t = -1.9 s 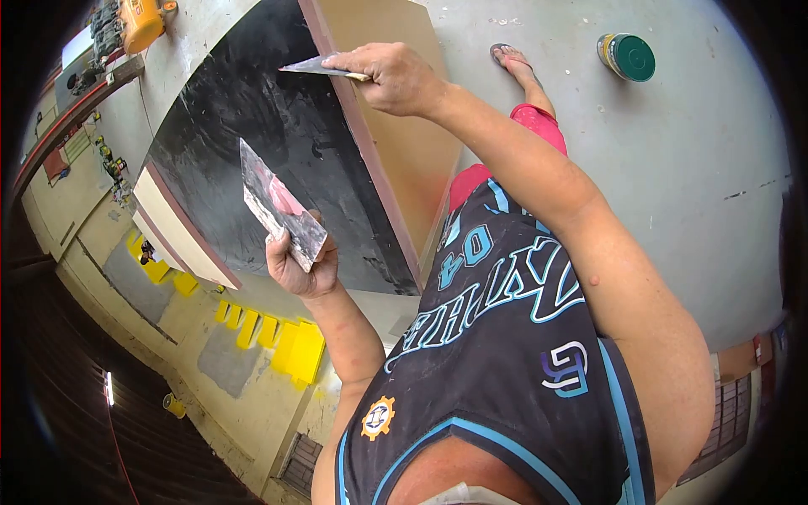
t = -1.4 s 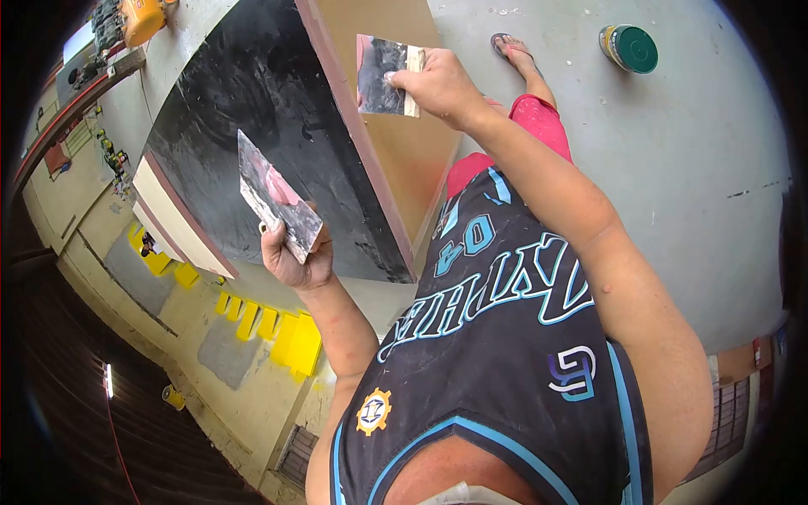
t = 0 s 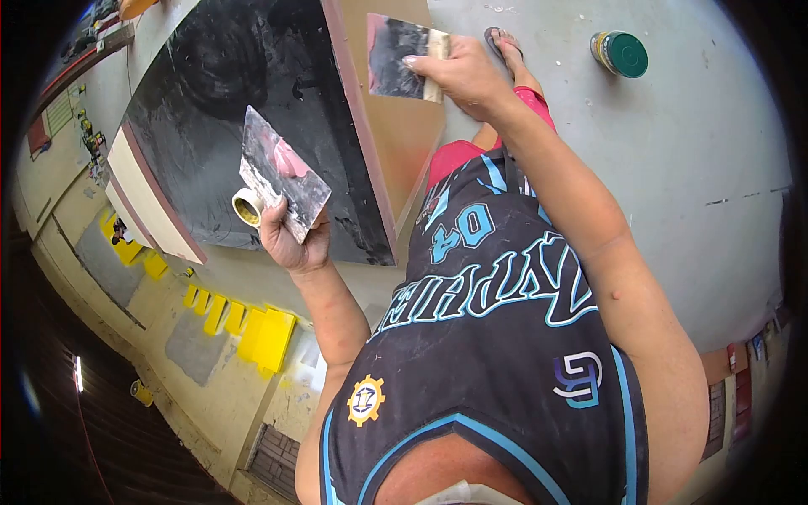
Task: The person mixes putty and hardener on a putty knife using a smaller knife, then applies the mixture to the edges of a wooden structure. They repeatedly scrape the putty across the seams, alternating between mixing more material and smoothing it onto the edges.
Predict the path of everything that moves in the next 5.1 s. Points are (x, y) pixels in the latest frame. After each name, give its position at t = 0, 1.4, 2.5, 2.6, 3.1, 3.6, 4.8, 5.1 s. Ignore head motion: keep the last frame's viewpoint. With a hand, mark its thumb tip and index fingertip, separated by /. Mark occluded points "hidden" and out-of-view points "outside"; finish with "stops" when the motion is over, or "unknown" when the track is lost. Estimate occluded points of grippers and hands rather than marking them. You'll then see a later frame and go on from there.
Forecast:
wide metal putty knife: (282, 173) (303, 239) (304, 240) (304, 235) (307, 229) (309, 238) stops
smaller metal putty knife: (407, 58) (391, 274) (395, 152) (419, 163) (413, 104) (365, 66) (415, 203) (417, 216)
left hand: (277, 206)/(274, 170) (315, 266)/(291, 227) (306, 271)/(284, 228) (305, 265)/(285, 223) (307, 261)/(288, 219) (315, 265)/(299, 243) (309, 265)/(292, 221) (309, 262)/(294, 222)
right hand: (408, 66)/(405, 65) (424, 290)/(399, 288) (403, 157)/(404, 148) (423, 167)/(418, 161) (424, 118)/(403, 94) (392, 72)/(369, 47) (423, 209)/(420, 198) (428, 219)/(424, 211)

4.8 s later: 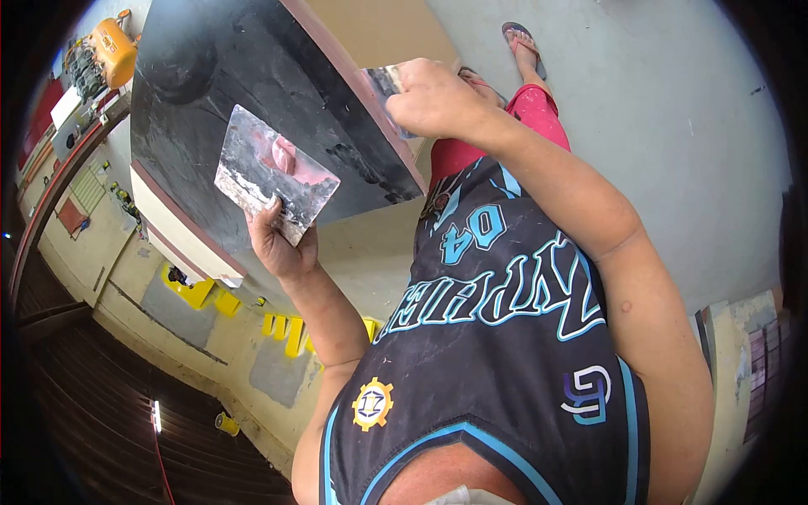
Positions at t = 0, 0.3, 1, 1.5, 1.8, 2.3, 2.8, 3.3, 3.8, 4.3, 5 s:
wide metal putty knife: (274, 174) (280, 174) (293, 155) (263, 149) (281, 137) (284, 146) (287, 162) (311, 170) (267, 203) (287, 197) (383, 212)
smaller metal putty knife: (394, 100) (398, 110) (386, 141) (454, 142) (439, 151) (434, 144) (421, 127) (410, 148) (393, 91) (415, 176) (542, 191)
left hand: (271, 206)/(256, 167) (279, 207)/(261, 169) (297, 189)/(268, 156) (264, 183)/(241, 149) (274, 172)/(255, 134) (277, 180)/(256, 143) (281, 195)/(262, 157) (306, 199)/(292, 169) (273, 239)/(258, 184) (288, 229)/(277, 176) (384, 247)/(356, 201)
right hand: (403, 100)/(401, 95) (411, 106)/(408, 104) (421, 156)/(390, 134) (476, 160)/(462, 152) (455, 162)/(448, 152) (451, 159)/(438, 152) (438, 149)/(439, 146) (439, 182)/(421, 158) (418, 100)/(395, 86) (442, 186)/(418, 177) (539, 222)/(537, 198)

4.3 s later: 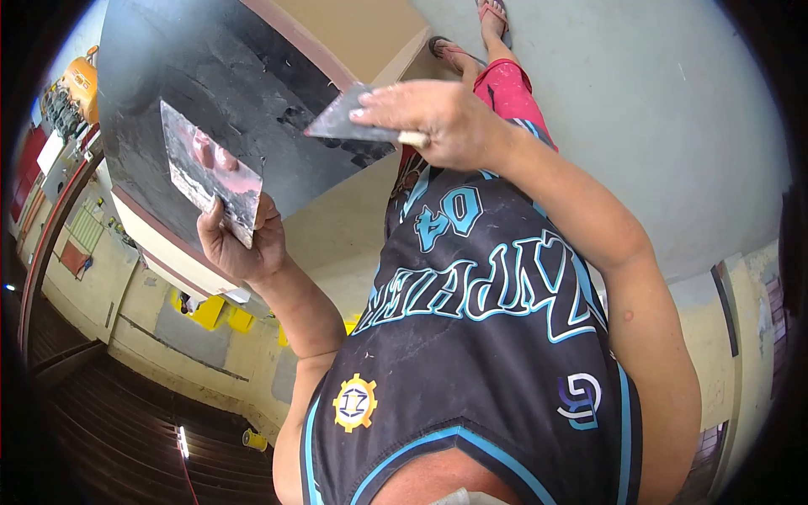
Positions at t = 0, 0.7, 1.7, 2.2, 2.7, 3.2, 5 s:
wide metal putty knife: (212, 172) (317, 165) (427, 366) (418, 390) (371, 331) (182, 46) hidden
smaller metal putty knife: (360, 120) (523, 100) (500, 364) (471, 388) (466, 335) (441, 57) (434, 40)
left hand: (213, 207)/(203, 152) (323, 208)/(286, 159) (433, 373)/(413, 369) (420, 395)/(405, 386) (381, 344)/(351, 331) (182, 65)/(186, 40) unknown
right hand: (398, 129)/(361, 118) (529, 146)/(520, 114) (519, 361)/(504, 370) (477, 382)/(472, 394) (491, 332)/(472, 345) (443, 69)/(443, 50) (446, 47)/(432, 37)

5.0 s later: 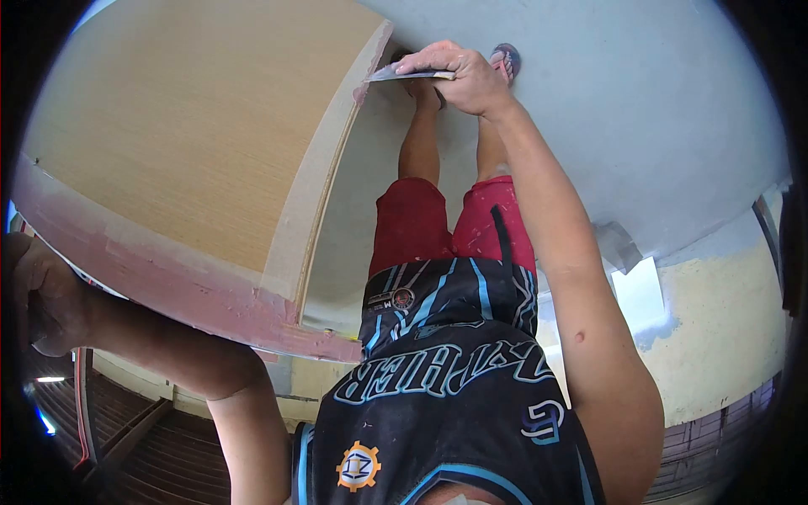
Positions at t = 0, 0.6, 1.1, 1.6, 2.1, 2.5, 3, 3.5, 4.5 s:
smaller metal putty knife: (407, 73) (403, 90) (419, 66) (379, 83) (383, 116) (352, 147) (397, 62) (378, 93) (402, 213)
right hand: (433, 79)/(399, 71) (414, 99)/(398, 86) (441, 83)/(419, 61) (412, 82)/(381, 78) (415, 128)/(390, 122) (393, 173)/(361, 154) (424, 66)/(402, 49) (408, 96)/(381, 85) (393, 227)/(391, 205)

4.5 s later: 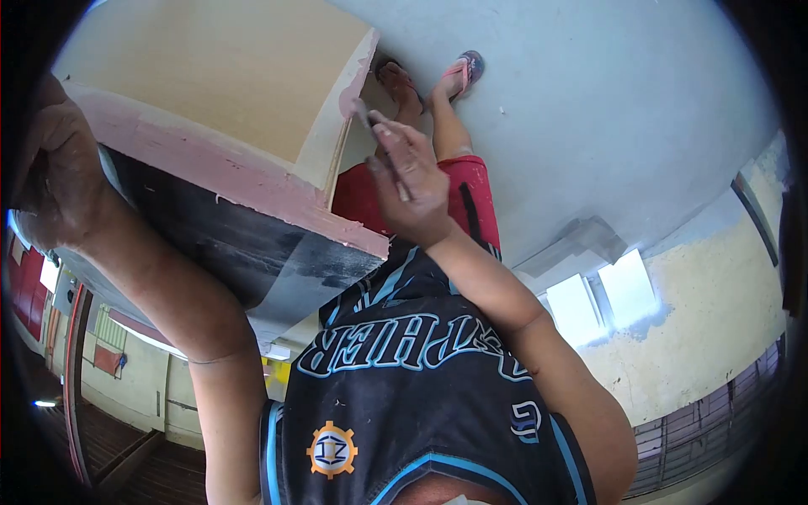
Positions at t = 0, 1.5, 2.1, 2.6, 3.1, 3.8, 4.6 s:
smaller metal putty knife: (381, 145) (375, 107) (389, 150) (403, 158) (381, 80) (368, 167) (403, 178)
right hand: (373, 165)/(371, 131) (411, 122)/(377, 114) (409, 173)/(385, 167) (438, 177)/(399, 149) (403, 81)/(376, 71) (427, 179)/(369, 172) (411, 191)/(394, 160)

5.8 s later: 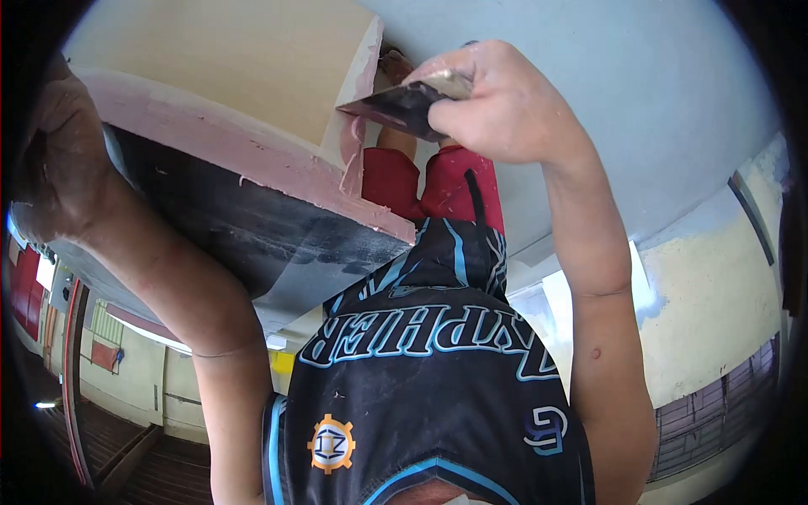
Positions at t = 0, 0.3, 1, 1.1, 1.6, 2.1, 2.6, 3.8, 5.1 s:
wide metal putty knife: hidden hidden (199, 20) (262, 49) (154, 244) (486, 72) (371, 92) (342, 192) (375, 211)
smaller metal putty knife: (407, 105) (435, 161) (648, 73) (518, 70) (500, 31) (534, 19) (462, 70) (360, 19) (353, 26)
right hand: (448, 107)/(416, 98) (488, 165)/(446, 152) (602, 97)/(640, 36) (558, 99)/(581, 39) (506, 42)/(500, 23) (540, 26)/(533, 12) (482, 76)/(461, 71) (367, 15)/(357, 12) (359, 23)/(353, 22)

